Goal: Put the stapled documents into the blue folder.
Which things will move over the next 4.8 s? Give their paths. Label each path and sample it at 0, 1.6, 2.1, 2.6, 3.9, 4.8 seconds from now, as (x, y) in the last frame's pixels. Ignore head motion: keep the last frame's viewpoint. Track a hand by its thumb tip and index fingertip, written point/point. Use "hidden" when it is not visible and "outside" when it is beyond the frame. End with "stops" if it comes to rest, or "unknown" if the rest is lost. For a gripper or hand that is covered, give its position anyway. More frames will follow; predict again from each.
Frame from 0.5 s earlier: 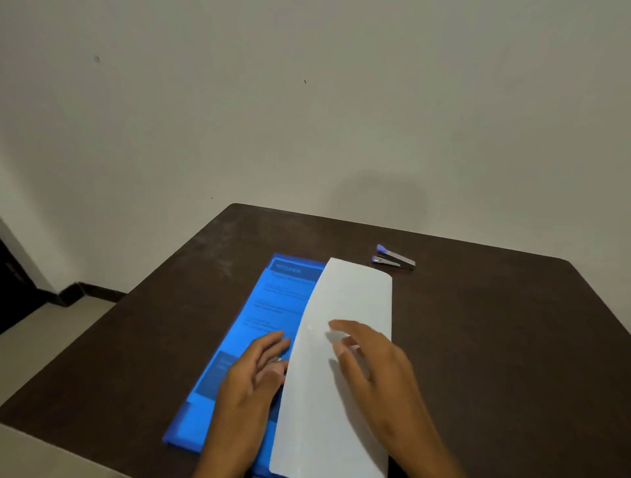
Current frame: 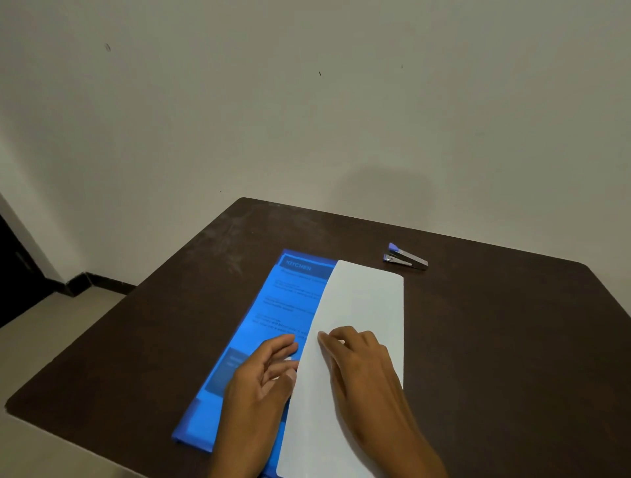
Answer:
blue folder with white flap: (307, 355) (280, 361) (266, 371) (261, 336) (288, 232) (290, 231)
left hand: (291, 368)/(293, 338) (333, 379)/(324, 364) (221, 472)/(222, 375) (215, 401)/(222, 369) (277, 255)/(289, 220) (381, 255)/(390, 243)
right hand: (320, 358)/(318, 333) (312, 355)/(288, 341) (306, 443)/(316, 374) (270, 431)/(296, 399) (395, 264)/(405, 246) (411, 266)/(411, 255)

